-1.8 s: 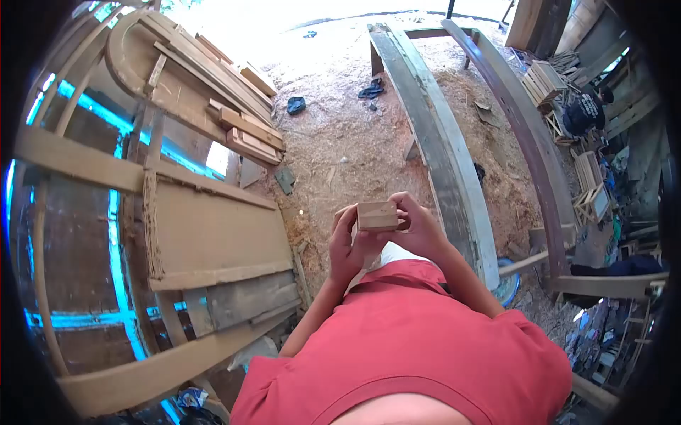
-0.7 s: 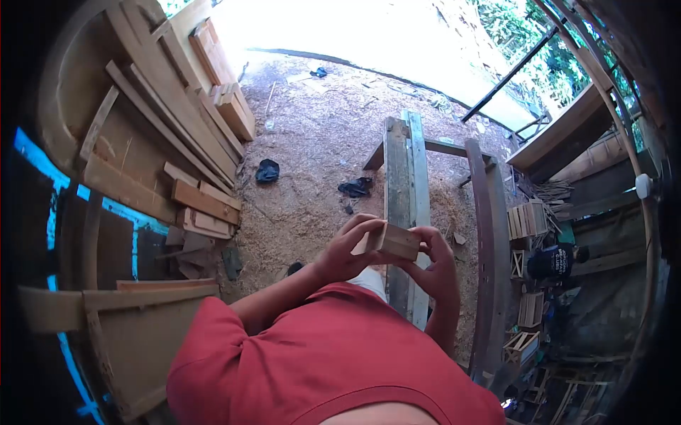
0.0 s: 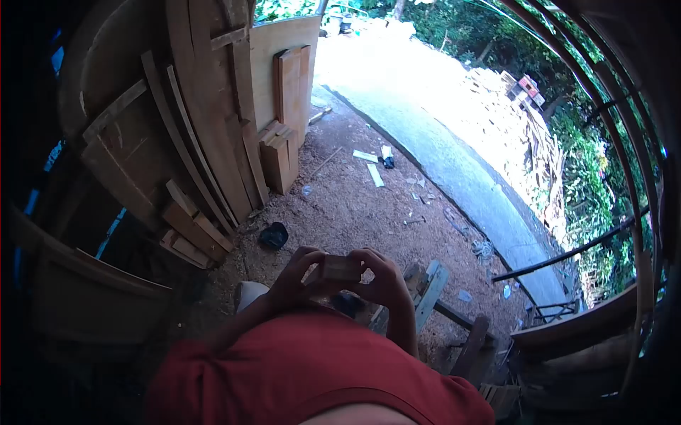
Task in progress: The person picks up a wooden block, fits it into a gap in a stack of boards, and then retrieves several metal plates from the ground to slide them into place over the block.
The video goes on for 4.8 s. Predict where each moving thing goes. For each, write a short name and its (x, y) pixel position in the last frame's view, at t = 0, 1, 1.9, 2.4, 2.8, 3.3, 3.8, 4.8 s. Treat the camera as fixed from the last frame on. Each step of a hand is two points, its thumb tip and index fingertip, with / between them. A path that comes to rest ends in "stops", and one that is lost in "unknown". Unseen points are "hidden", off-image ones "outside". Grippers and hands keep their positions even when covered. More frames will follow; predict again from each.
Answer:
bundle of wooden blocks: (340, 270) (325, 125) (278, 125) (265, 140) (258, 133) (257, 133) (256, 135) (252, 137)
left hand: (325, 283)/(324, 256) (312, 116)/(307, 104) (276, 114)/(274, 116) (260, 108)/(258, 110) (257, 118)/(254, 120) (252, 119)/(246, 110) (251, 123)/(248, 118) (254, 125)/(249, 116)
right hand: (347, 283)/(351, 257) (321, 113)/(320, 99) (283, 108)/(277, 101) (270, 124)/(264, 117) (263, 117)/(256, 112) (259, 115)/(254, 108) (260, 118)/(256, 110) (262, 119)/(259, 117)

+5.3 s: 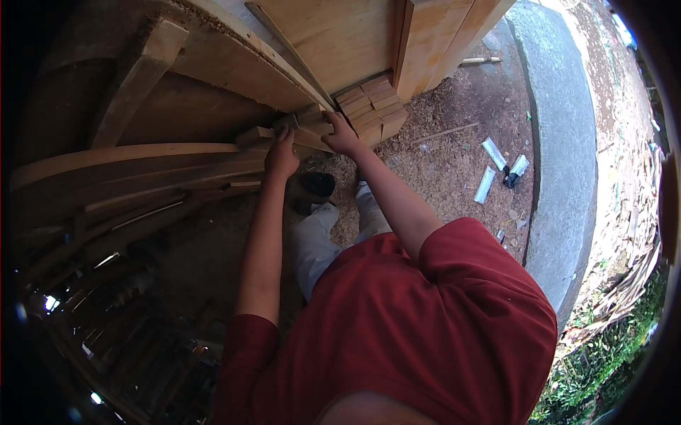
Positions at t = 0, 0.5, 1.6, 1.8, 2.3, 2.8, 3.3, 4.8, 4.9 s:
bundle of wooden blocks: (312, 120) (333, 128) stops
silver-gray rectangular plate: (484, 185) (484, 185) (484, 185) (484, 185) (484, 185) (485, 185) (485, 184) (461, 159) (456, 157)
left hand: (292, 150)/(291, 126) (324, 209)/(314, 196) (386, 252)/(382, 250) (414, 220)/(409, 219) (492, 187)/(492, 179) (479, 177)/(479, 170) (476, 152)/(477, 143) (463, 146)/(460, 143) (459, 142)/(456, 141)
right hand: (326, 130)/(324, 111) (418, 155)/(422, 145) (519, 252)/(519, 246) (524, 251)/(523, 246) (499, 213)/(499, 212) (482, 198)/(489, 196) (481, 198)/(488, 197) (467, 173)/(467, 167) (462, 171)/(462, 165)

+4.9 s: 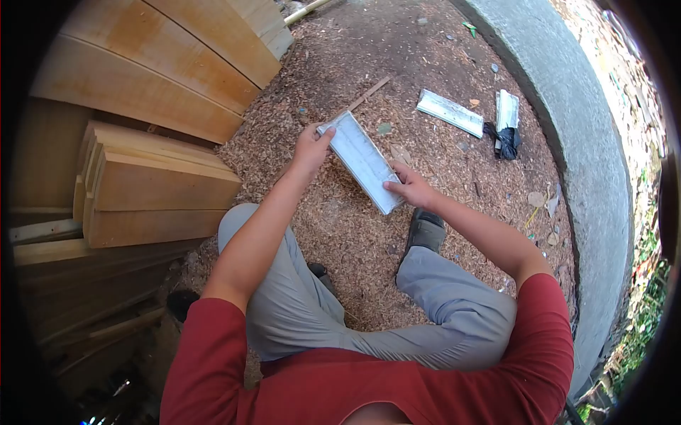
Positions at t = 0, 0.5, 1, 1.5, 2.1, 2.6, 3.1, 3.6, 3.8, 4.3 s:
silver-gray rectangular plate: (362, 161) (333, 148) (312, 144) (303, 103) (324, 83) (298, 108) (256, 135) (191, 123) (194, 128) (197, 129)
left hand: (332, 126)/(332, 127) (308, 129)/(308, 125) (273, 130)/(271, 132) (228, 94)/(238, 101) (252, 67)/(263, 75) (227, 78)/(238, 81) (215, 109)/(217, 111) (114, 179)/(115, 163) (119, 200)/(133, 182) (171, 167)/(184, 175)
right hand: (384, 185)/(381, 169) (343, 170)/(341, 142) (316, 181)/(322, 133) (304, 147)/(311, 90) (301, 123)/(290, 52) (267, 102)/(242, 51) (231, 103)/(226, 90) (177, 108)/(171, 105) (180, 110)/(173, 108) (183, 111)/(175, 113)

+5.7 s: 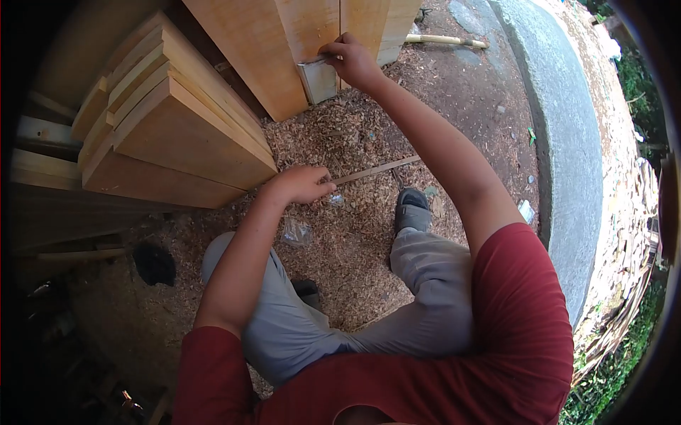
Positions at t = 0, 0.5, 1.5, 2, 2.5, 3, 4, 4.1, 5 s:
silver-gray rectangular plate: (319, 80) (316, 76) (315, 73) (314, 74) (314, 74) (314, 74) (326, 69) (330, 67) (357, 94)
left hand: (332, 189)/(323, 185) (329, 188)/(320, 173) (331, 193)/(325, 179) (342, 195)/(336, 187) (332, 184)/(339, 174) (304, 119)/(309, 113) (195, 312)/(184, 267) (109, 356)/(88, 296) (317, 44)/(329, 57)
right hand: (326, 60)/(320, 51) (323, 52)/(319, 43) (340, 53)/(332, 40) (379, 106)/(377, 88) (384, 116)/(379, 88) (374, 76)/(374, 67) (330, 79)/(329, 38) (333, 76)/(332, 38) (369, 86)/(371, 85)

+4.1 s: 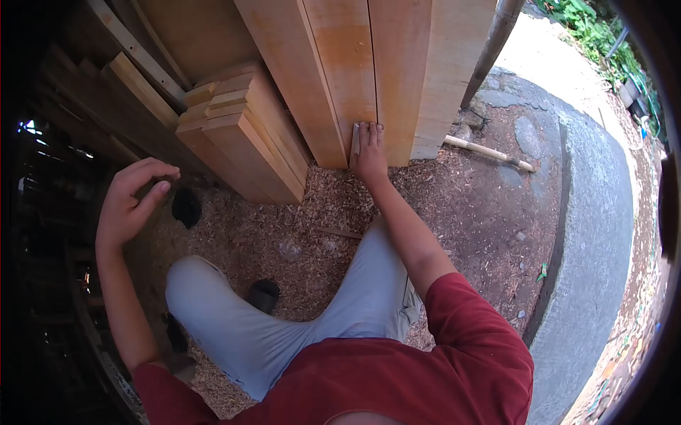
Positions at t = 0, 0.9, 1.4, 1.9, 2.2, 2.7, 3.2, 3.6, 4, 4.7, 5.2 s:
silver-gray rectangular plate: (362, 145) (379, 174) (358, 150) (352, 146) (354, 148) stops
left hand: (167, 185)/(174, 173) (330, 129)/(336, 139) (282, 152)/(292, 161) (244, 161)/(257, 168) (241, 171)/(253, 177) (254, 172)/(265, 178) (267, 174)/(277, 180) (278, 180)/(286, 188) (280, 182)/(288, 189) (291, 181)/(298, 188) (306, 185)/(312, 193)
right hand: (356, 152)/(365, 124) (384, 170)/(391, 171) (365, 149)/(366, 141) (357, 139)/(358, 129) (359, 137)/(360, 126) (362, 139)/(359, 124) (364, 137)/(360, 123) (369, 147)/(366, 125) (368, 152)/(370, 125) (370, 158)/(377, 136) (373, 163)/(383, 142)

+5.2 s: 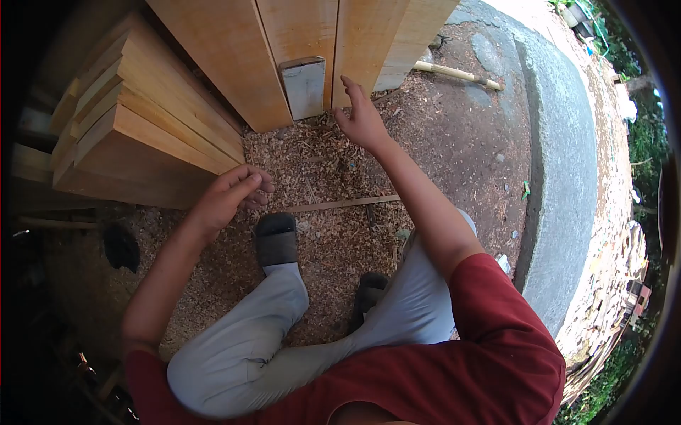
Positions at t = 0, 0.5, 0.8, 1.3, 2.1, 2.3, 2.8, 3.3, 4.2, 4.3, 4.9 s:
silver-gray rectangular plate: hidden (487, 286) (487, 286) (487, 286) (458, 262) (464, 262) (491, 218) (385, 160) (350, 93) (346, 97) (346, 89)
left hand: (260, 176)/(271, 184) (365, 184)/(365, 192) (437, 170)/(434, 182) (454, 231)/(448, 231) (394, 259)/(399, 252) (393, 254)/(397, 247) (414, 200)/(413, 193) (301, 160)/(305, 154) (289, 93)/(305, 68) (289, 93)/(304, 68) (296, 104)/(300, 86)
right hand: (340, 111)/(348, 79) (519, 119)/(532, 95) (599, 257)/(610, 238) (515, 275)/(520, 266) (439, 256)/(456, 240) (444, 258)/(464, 240) (479, 224)/(498, 179) (395, 165)/(392, 128) (357, 81)/(361, 64) (353, 84)/(357, 66) (360, 72)/(368, 65)

